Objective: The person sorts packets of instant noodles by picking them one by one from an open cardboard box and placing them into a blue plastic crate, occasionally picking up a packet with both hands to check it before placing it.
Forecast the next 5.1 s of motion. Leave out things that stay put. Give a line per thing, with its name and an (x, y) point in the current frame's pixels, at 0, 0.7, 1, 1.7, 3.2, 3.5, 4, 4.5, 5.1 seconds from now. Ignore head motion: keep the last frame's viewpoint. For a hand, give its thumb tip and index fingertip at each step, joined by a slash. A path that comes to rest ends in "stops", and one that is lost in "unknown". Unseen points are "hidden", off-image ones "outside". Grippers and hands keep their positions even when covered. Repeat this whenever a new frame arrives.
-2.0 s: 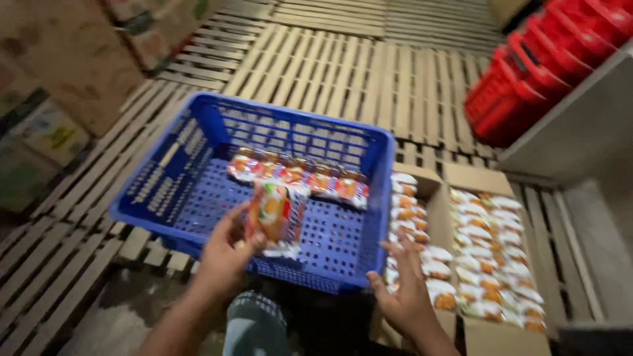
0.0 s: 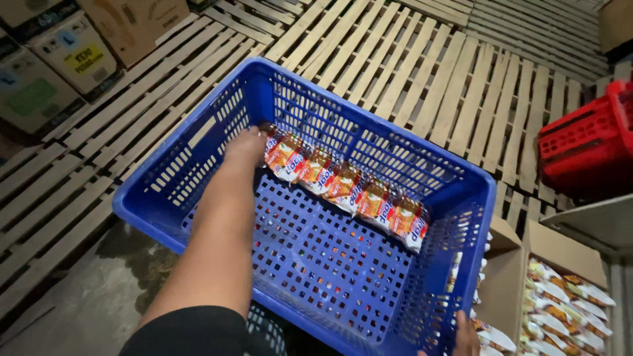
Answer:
Mie Sedaap noodle packet: (503, 349) (503, 349) (503, 349) (503, 349) outside outside (403, 300) (365, 256) (379, 259)
left hand: (258, 153)/(265, 141) (373, 313)/(376, 308) (364, 305)/(353, 292) (370, 303)/(354, 296) outside/(462, 351) outside (391, 326)/(381, 270) (352, 259)/(358, 237) (372, 259)/(365, 248)
right hand: (418, 349)/(464, 320) (418, 350)/(457, 315) outside/(465, 333) outside outside outside outside outside/(443, 326) outside/(443, 346)

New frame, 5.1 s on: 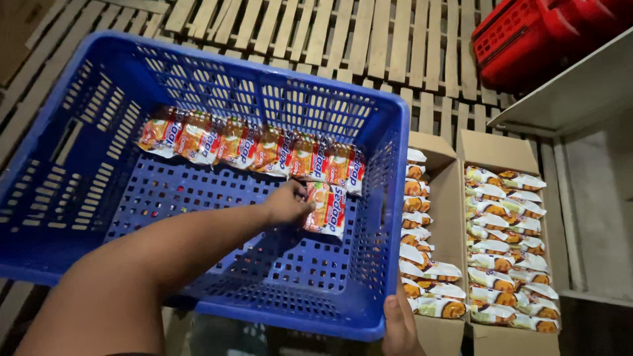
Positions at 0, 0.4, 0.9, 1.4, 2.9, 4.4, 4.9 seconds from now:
Mie Sedaap noodle packet: (324, 209) (337, 210) stops
Mie Sedaap noodle packet: (442, 271) (442, 271) (442, 271) (442, 271) (457, 277) (229, 196) (269, 206)
left hand: (314, 211)/(306, 203) (328, 214)/(322, 204) (328, 217)/(320, 206) (296, 300)/(281, 291) (294, 268)/(279, 254) (212, 210)/(214, 184) (256, 215)/(259, 202)
right hand: (395, 297)/(392, 271) (394, 298)/(384, 272) (390, 296)/(380, 263) (382, 293)/(381, 252) (482, 317)/(470, 292) (387, 282)/(392, 245) (389, 280)/(394, 245)

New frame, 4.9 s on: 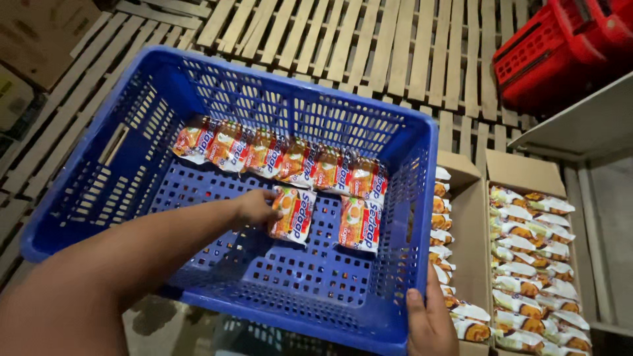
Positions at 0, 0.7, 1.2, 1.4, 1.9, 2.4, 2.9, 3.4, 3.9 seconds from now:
Mie Sedaap noodle packet: (292, 215) (324, 212) stops
left hand: (281, 221)/(283, 209) (318, 244)/(316, 194) (321, 253)/(320, 197) (326, 248)/(335, 207) (358, 248)/(367, 235) (334, 266)/(325, 244) (302, 301)/(279, 304) (307, 279)/(281, 279) (302, 277)/(283, 267)
right hand: (416, 294)/(420, 259) (416, 293)/(422, 260) (412, 295)/(412, 258) (411, 295)/(417, 261) (413, 291)/(412, 256) (411, 288)/(413, 253) (446, 299)/(446, 273) (535, 346)/(532, 329) (470, 328)/(466, 304)

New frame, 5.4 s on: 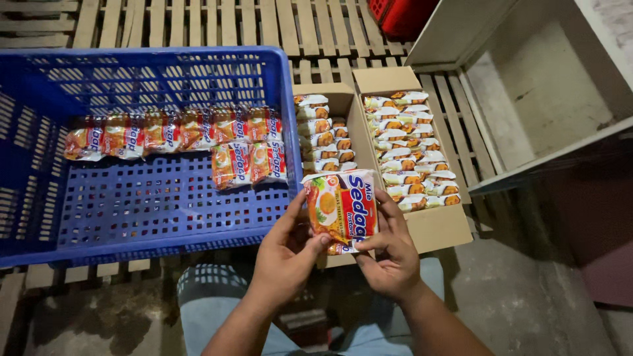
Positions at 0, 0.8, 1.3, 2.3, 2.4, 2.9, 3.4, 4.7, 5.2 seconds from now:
Mie Sedaap noodle packet: (341, 212) (118, 184) (178, 183) (199, 168) stops
Mie Sedaap noodle packet: (367, 209) (367, 209) (367, 209) (367, 209) (367, 209) (367, 209) (367, 209) (384, 208) (356, 230)
left hand: (326, 243)/(307, 197) (104, 198)/(96, 169) (161, 198)/(165, 177) (192, 200)/(195, 163) (185, 191)/(196, 159) (208, 207)/(209, 209) (221, 207)/(211, 206) (216, 209)/(207, 208) (303, 265)/(295, 230)
right hand: (353, 257)/(359, 255) (293, 197)/(317, 159) (305, 198)/(321, 164) (299, 199)/(313, 162) (301, 198)/(315, 162) (302, 195)/(309, 157) (360, 226)/(355, 215) (403, 223)/(396, 196) (375, 270)/(380, 269)

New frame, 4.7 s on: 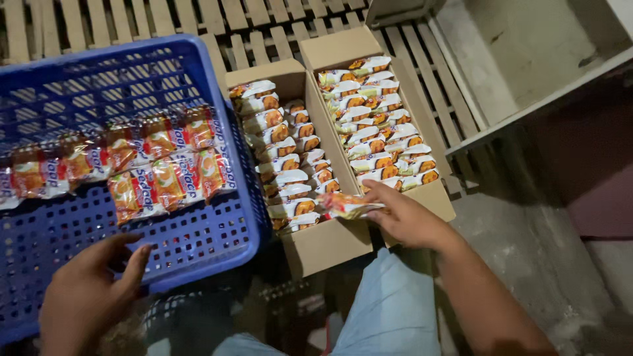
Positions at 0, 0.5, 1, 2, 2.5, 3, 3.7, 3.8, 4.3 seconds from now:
Mie Sedaap noodle packet: (350, 206) (309, 256) (248, 260) (77, 230) (94, 219) (102, 207) (89, 210) stops
left hand: (150, 253)/(144, 249) (259, 305)/(244, 263) (241, 281)/(217, 244) (71, 252)/(62, 224) (91, 253)/(58, 201) (102, 236)/(82, 199) (103, 230)/(66, 243) (114, 232)/(67, 264) (152, 252)/(142, 269)
right hand: (373, 219)/(363, 188) (338, 299)/(342, 301) (289, 344)/(279, 282) (255, 218)/(263, 175) (265, 217)/(271, 172) (259, 216)/(268, 171) (256, 212)/(262, 169) (255, 213)/(261, 169) (262, 206)/(269, 176)

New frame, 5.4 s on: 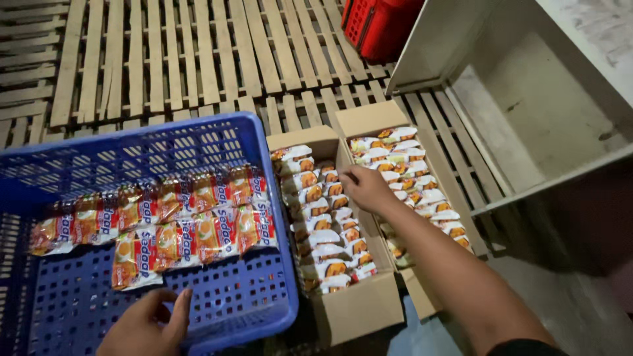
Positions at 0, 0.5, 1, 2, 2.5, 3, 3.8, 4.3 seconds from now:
Mie Sedaap noodle packet: (291, 153) (291, 152) (300, 148) (327, 296) (224, 341) outside (81, 275) (92, 260)
right hand: (343, 180)/(341, 179) (300, 154)/(309, 165) (308, 155)/(311, 148) (348, 305)/(342, 241) (324, 308)/(313, 264) (292, 268)/(307, 224) (323, 257)/(335, 220) unknown

